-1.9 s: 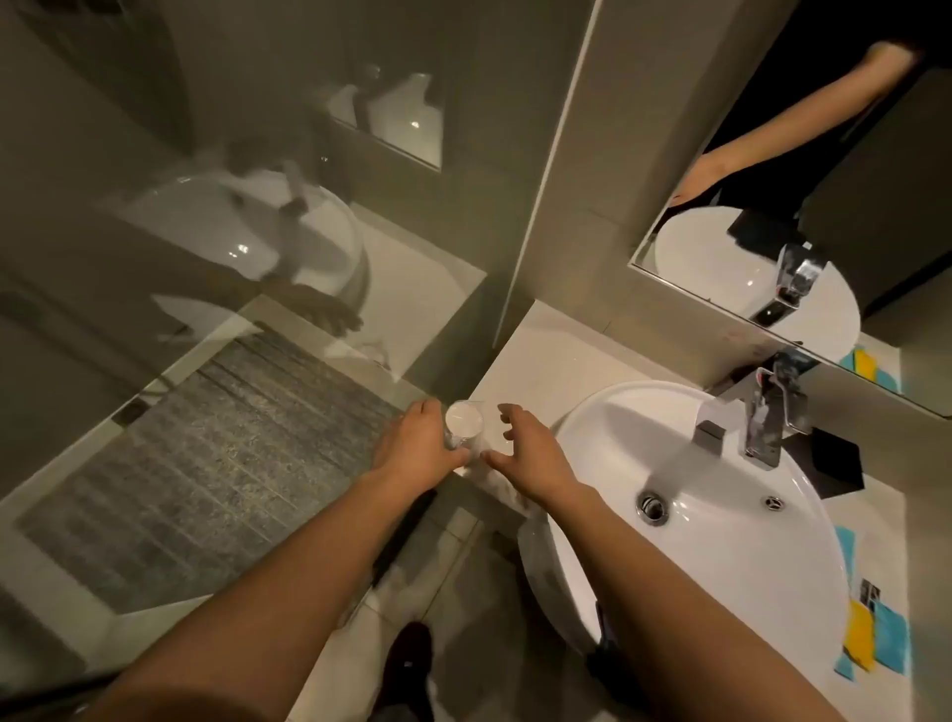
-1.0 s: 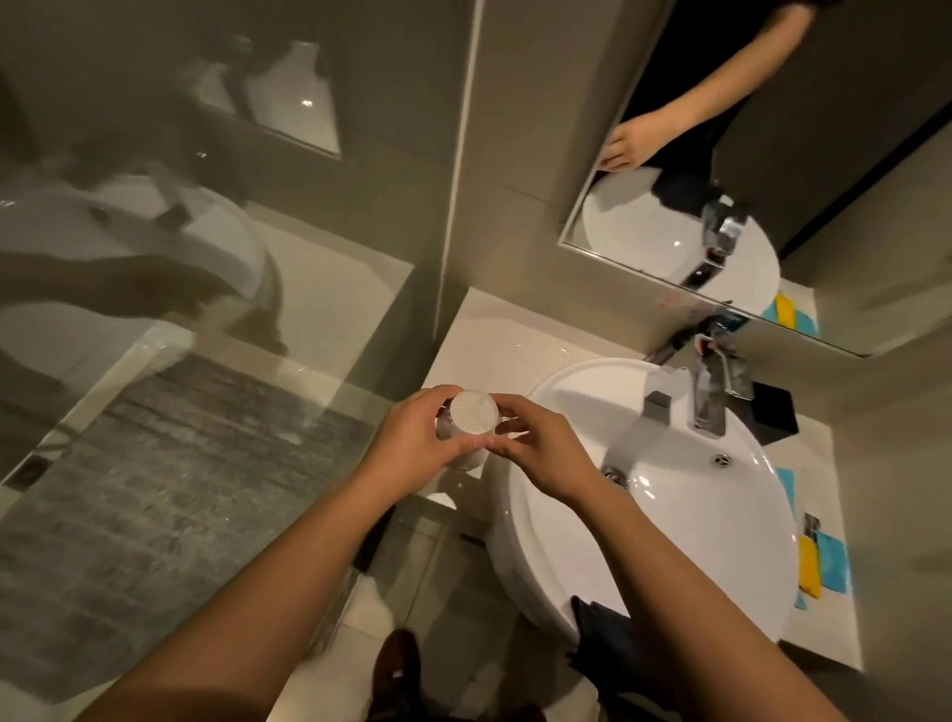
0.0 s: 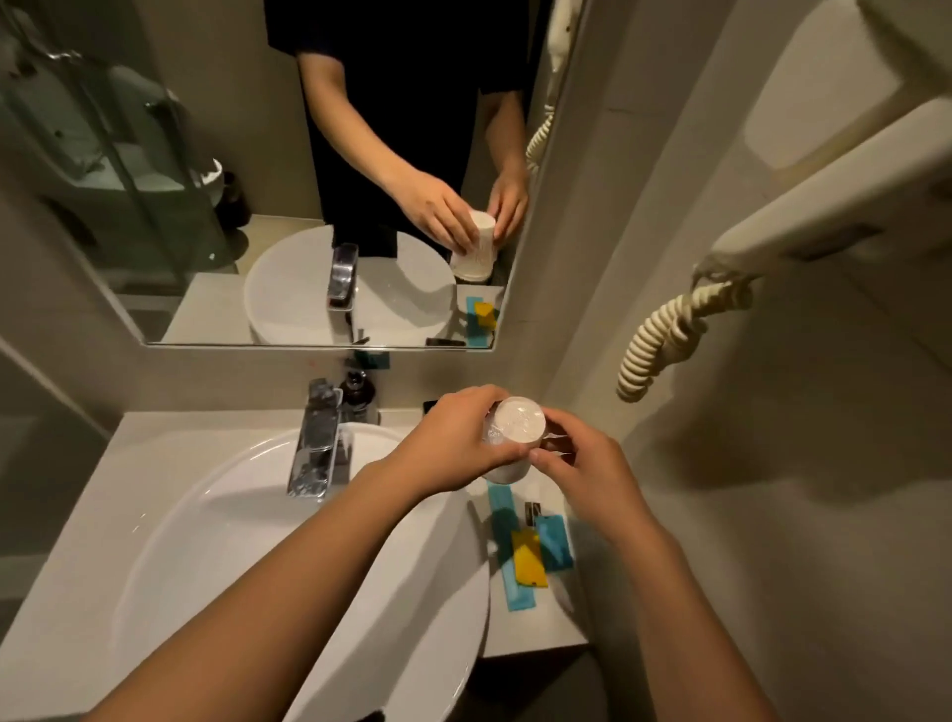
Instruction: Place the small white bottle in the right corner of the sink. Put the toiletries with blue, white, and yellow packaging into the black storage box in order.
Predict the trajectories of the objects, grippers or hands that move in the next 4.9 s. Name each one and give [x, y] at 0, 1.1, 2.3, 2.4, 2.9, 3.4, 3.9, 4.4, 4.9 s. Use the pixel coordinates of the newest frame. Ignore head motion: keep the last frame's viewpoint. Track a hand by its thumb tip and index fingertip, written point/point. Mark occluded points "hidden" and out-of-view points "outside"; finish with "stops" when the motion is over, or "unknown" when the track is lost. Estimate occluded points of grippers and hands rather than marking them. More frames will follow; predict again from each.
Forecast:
small white bottle: [515, 432] [521, 392] [501, 398] stops
long blue packet: [507, 546] [507, 546] [500, 533] [498, 532] [507, 489] [457, 349] [431, 386] stops
left hand: [532, 449]/[516, 406] [524, 417]/[519, 396] [410, 450]/[379, 438] [405, 452]/[366, 436] [411, 461]/[366, 437] [408, 461]/[364, 437] [409, 459]/[364, 434] [410, 463]/[366, 439] [412, 464]/[369, 440]
right hand: [528, 451]/[529, 410] [524, 424]/[533, 406] [491, 498]/[506, 490] [490, 503]/[506, 495] [517, 464]/[526, 479] [471, 344]/[470, 345] [439, 383]/[440, 386] [449, 384]/[450, 378] [527, 475]/[538, 470]

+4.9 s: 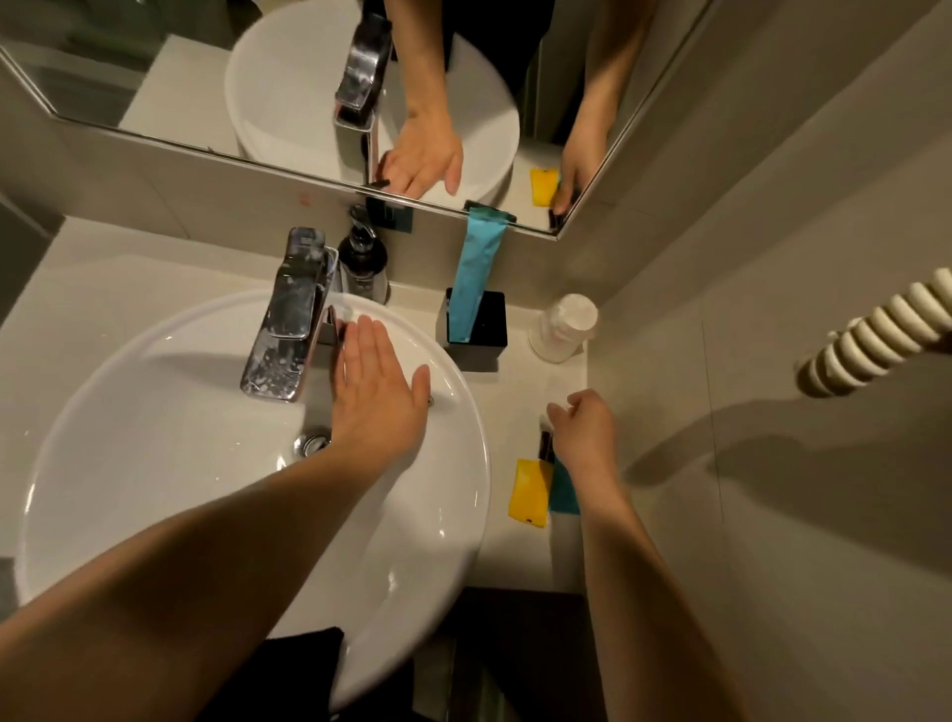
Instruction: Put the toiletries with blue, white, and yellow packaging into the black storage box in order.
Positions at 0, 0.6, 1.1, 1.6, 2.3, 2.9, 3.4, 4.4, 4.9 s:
long white packet with black label: [546, 445] [548, 432] [556, 268] [497, 282] [492, 294] stops
small yellow packet: [531, 491] [531, 491] [531, 491] [531, 491] [531, 491] [502, 471] [520, 380] [461, 329] [462, 325]
right hand: [555, 405]/[569, 399] [559, 404]/[565, 421] [581, 244]/[575, 256] [513, 264]/[508, 271] [522, 292]/[524, 291] [490, 470]/[502, 448] [545, 367]/[538, 373] [474, 322]/[479, 313] [561, 445]/[570, 430]

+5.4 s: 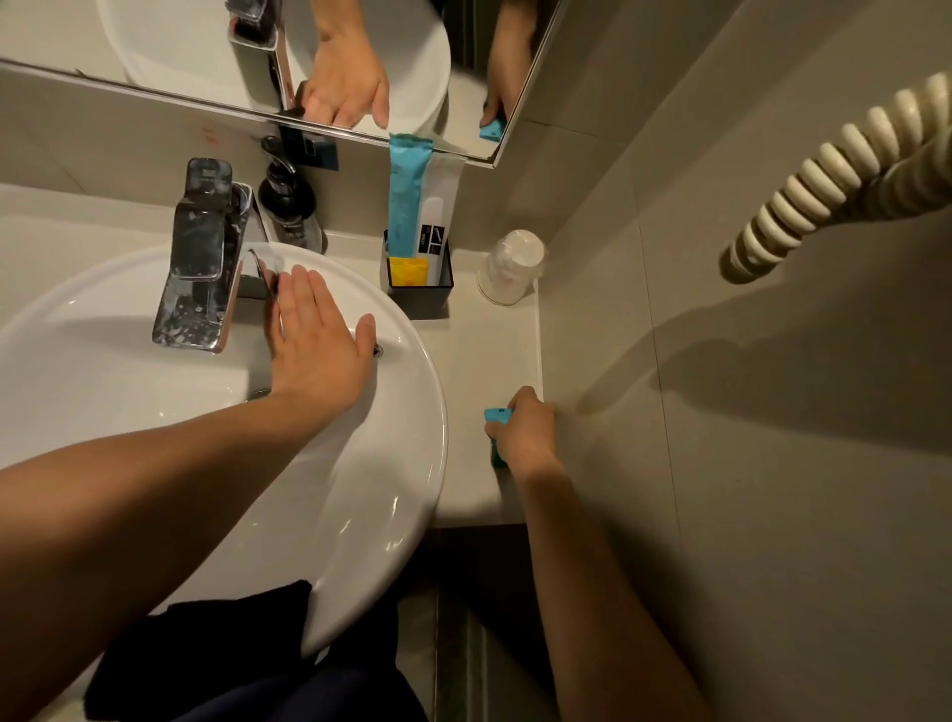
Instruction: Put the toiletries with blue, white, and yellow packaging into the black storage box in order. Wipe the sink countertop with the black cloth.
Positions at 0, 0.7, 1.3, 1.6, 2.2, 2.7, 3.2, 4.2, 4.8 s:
small blue packet: [498, 424] [478, 296] [417, 261] [413, 271] [416, 279] stops
black cloth: [208, 648] [208, 648] [208, 648] [208, 648] [208, 648] [208, 648] outside hidden outside
left hand: [364, 317]/[305, 274] [362, 315]/[306, 273] [361, 315]/[304, 272] [361, 314]/[303, 272] [364, 317]/[307, 274] [237, 425]/[242, 458] [208, 621]/[182, 584] outside outside
right hand: [492, 424]/[513, 409] [508, 297]/[509, 294] [436, 249]/[432, 255] [433, 262]/[434, 269] [434, 258]/[439, 257] [334, 492]/[351, 475] [261, 624]/[300, 597] [8, 471]/outside outside/[18, 158]

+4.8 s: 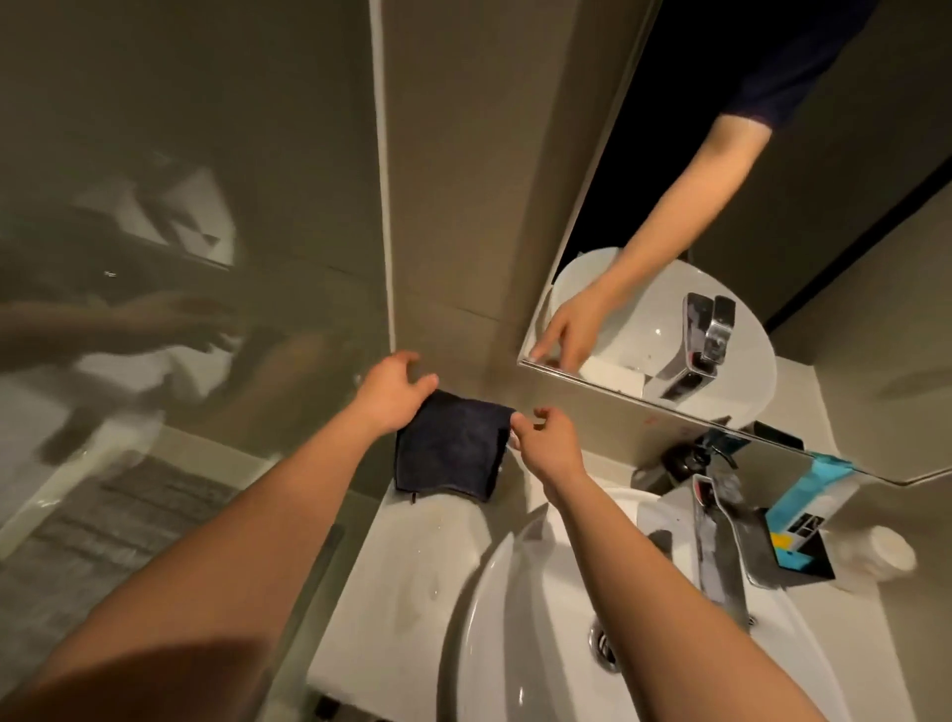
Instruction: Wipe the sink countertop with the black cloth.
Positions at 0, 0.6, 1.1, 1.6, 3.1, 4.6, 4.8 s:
black cloth: [451, 445] [448, 446] [443, 439] [414, 494] [434, 441] [400, 565] [392, 611]
left hand: [433, 380]/[419, 365] [496, 494]/[488, 441] [467, 456]/[472, 437] [427, 529]/[434, 509] [445, 401]/[453, 417] [432, 652]/[442, 611] [426, 714]/[438, 663]
right hand: [509, 412]/[527, 415] [541, 500]/[566, 470] [540, 501]/[565, 471] [531, 514]/[589, 492] [533, 517]/[594, 489] [526, 523]/[587, 491] [526, 524]/[587, 493]

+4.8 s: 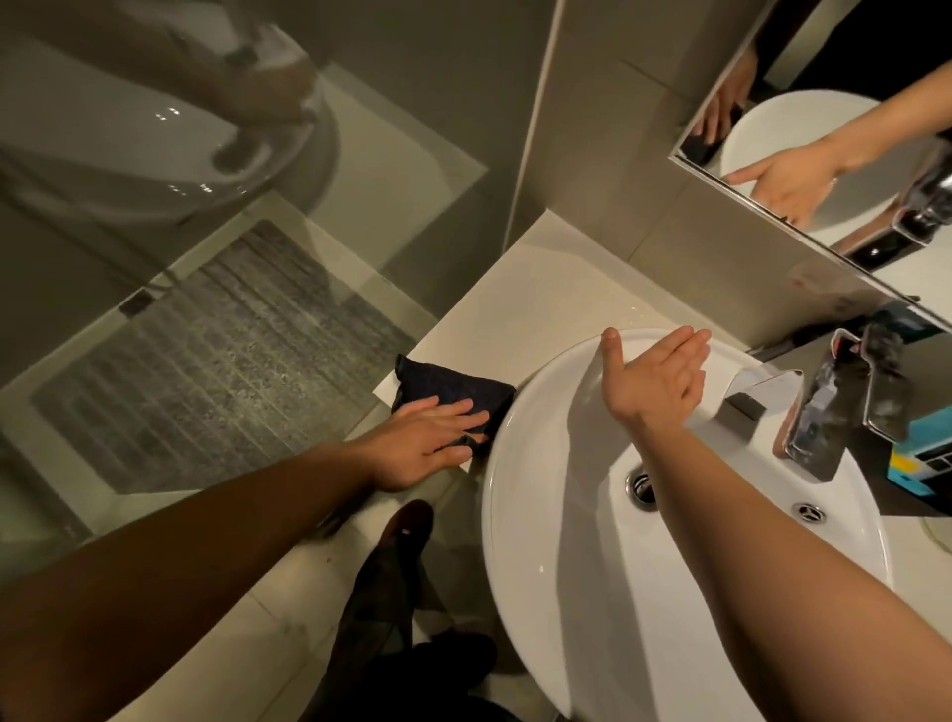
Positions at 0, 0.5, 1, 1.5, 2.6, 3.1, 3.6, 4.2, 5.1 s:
black cloth: [454, 402] [433, 465] [675, 226] [657, 297] [472, 373] [437, 459] [505, 639] outside [578, 712]
left hand: [467, 445]/[487, 421] [425, 390]/[447, 413] [670, 235]/[664, 260] [656, 330]/[673, 335] [488, 416]/[500, 418] [458, 500]/[472, 476] [471, 537]/[532, 563] outside/[600, 698] [538, 699]/[585, 645]
right hand: [613, 334]/[689, 336] [616, 332]/[692, 336] [628, 327]/[703, 329] [620, 327]/[696, 329] [613, 335]/[689, 339] [626, 332]/[670, 336] [615, 617]/[567, 558] outside outside/[634, 682]

